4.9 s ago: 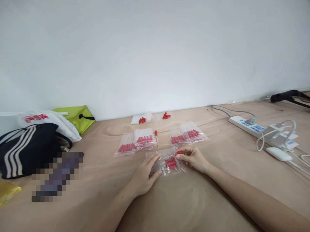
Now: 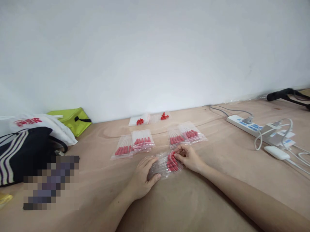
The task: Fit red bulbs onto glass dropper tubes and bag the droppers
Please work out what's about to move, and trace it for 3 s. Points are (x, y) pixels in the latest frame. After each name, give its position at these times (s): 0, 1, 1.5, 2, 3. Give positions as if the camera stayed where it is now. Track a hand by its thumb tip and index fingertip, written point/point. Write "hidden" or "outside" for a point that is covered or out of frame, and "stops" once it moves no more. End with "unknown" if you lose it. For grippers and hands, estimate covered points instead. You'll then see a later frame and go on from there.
clear zip bag of droppers: (168, 164) (170, 173) (174, 169) (177, 160) (162, 143)
thick stack of bagged droppers: (142, 140) (142, 140) (142, 140) (139, 138) (133, 144)
left hand: (158, 174)/(160, 160) (158, 182)/(164, 162) (154, 166)/(156, 157) (154, 146)/(156, 143) (159, 156)/(162, 146)
right hand: (174, 155)/(175, 155) (177, 167)/(181, 162) (182, 164)/(190, 162) (187, 154)/(195, 153) (185, 142)/(180, 140)

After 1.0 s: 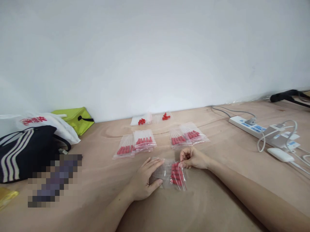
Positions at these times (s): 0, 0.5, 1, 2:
clear zip bag of droppers: (171, 173) (176, 169) (179, 160) (164, 143)
thick stack of bagged droppers: (144, 140) (144, 140) (141, 138) (135, 143)
left hand: (160, 181)/(165, 162) (155, 165)/(158, 156) (156, 145)/(158, 143) (160, 155)/(163, 146)
right hand: (179, 167)/(183, 163) (184, 164)/(192, 162) (189, 155)/(197, 154) (186, 143)/(181, 141)

